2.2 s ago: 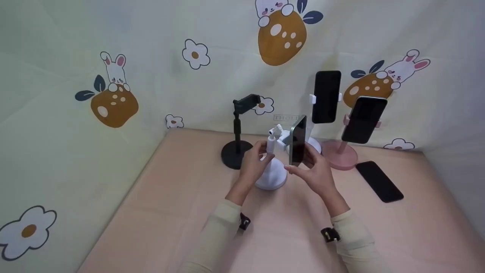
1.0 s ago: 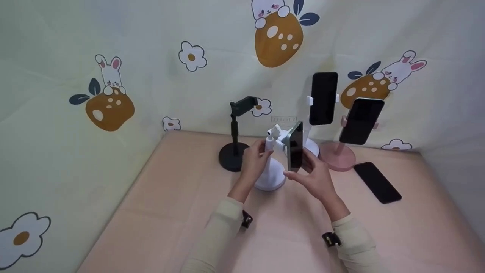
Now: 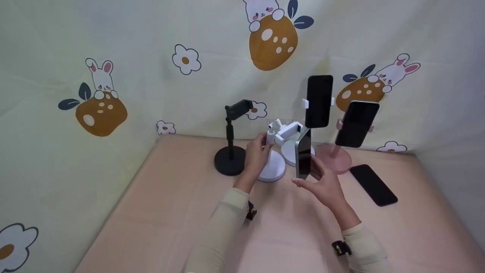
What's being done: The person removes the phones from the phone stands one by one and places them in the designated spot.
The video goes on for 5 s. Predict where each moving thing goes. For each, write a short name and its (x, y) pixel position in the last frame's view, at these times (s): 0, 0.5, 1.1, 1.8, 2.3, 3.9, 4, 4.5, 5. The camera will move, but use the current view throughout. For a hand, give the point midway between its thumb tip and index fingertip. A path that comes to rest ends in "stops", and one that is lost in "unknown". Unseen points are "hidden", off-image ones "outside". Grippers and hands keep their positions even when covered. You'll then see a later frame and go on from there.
phone with pale green edges: (303, 154) (308, 154) (313, 157) (326, 166) (348, 178) (351, 194) stops
left hand: (269, 141) (269, 136) (266, 141) (262, 148) (261, 151) unknown
right hand: (297, 168) (304, 170) (310, 171) (331, 178) (354, 189) (360, 204) stops

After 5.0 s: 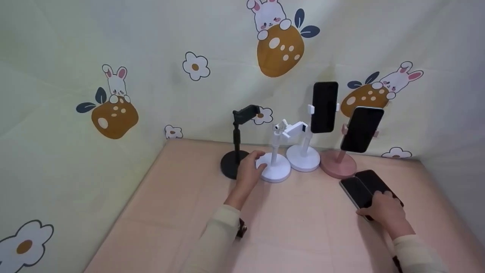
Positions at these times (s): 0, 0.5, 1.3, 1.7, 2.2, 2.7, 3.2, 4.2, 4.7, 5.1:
phone with pale green edges: (359, 196) (369, 196) stops
left hand: (263, 161) (263, 162) (266, 164) (267, 166) (269, 168) (272, 169) (277, 170) (287, 168) (294, 163) (297, 161)
right hand: (365, 207) (357, 201) (337, 189) (332, 189) (326, 186) (320, 185) (314, 181) (309, 181) (309, 176) (309, 175)

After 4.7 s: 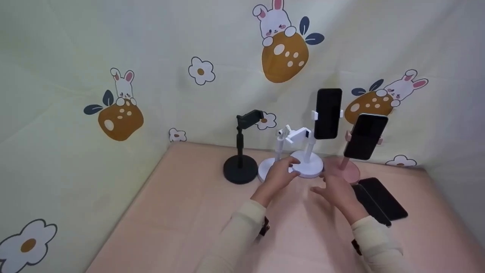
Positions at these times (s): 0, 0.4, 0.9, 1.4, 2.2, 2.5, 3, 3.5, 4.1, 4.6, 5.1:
left hand: (297, 169) (300, 166) (301, 164) (304, 161) (306, 152) (307, 149) (305, 147) (309, 144) (312, 139) stops
right hand: (312, 182) (312, 182) (313, 181) (315, 180) (317, 182) (319, 182) (321, 184) (324, 187) (328, 189) stops

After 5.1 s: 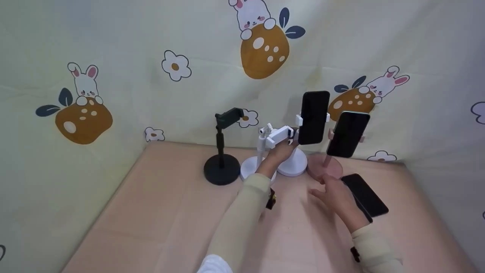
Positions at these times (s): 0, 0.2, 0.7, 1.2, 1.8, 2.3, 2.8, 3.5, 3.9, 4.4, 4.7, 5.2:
black phone: (314, 118) (315, 124) (325, 131) (316, 125) (312, 140) (308, 145) (313, 146) stops
white phone stand: (295, 146) (295, 148) (299, 150) (300, 162) (293, 176) (288, 181) stops
left hand: (296, 137) (295, 139) (304, 142) (301, 149) (295, 162) (292, 168) (293, 169) (294, 162) (294, 158) (295, 155) stops
right hand: (312, 188) (312, 187) (313, 187) (315, 187) (315, 188) (312, 186) (313, 187) (316, 181) (323, 166) (323, 160) (318, 159) (312, 161)

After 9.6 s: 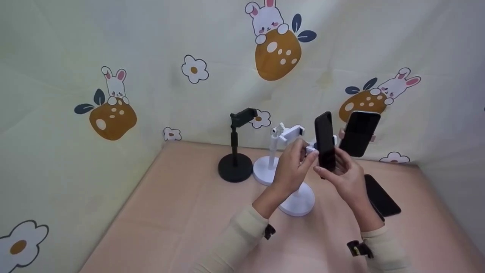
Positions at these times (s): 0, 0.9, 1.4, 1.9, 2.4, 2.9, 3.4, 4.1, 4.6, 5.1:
black phone: (325, 142) (324, 144) (324, 146) (328, 147) (333, 148) (339, 150) (348, 153) (359, 159) (368, 162) (381, 165)
white phone stand: (300, 178) (300, 178) (300, 178) (299, 179) (300, 178) (300, 178) (303, 176) (310, 168) (312, 164) (312, 161)
left hand: (311, 152) (309, 155) (308, 156) (303, 162) (303, 167) (302, 169) (306, 167) (312, 158) (314, 155) (314, 151)
right hand: (321, 159) (319, 160) (321, 162) (324, 163) (328, 164) (335, 166) (343, 169) (353, 174) (362, 177) (375, 179)

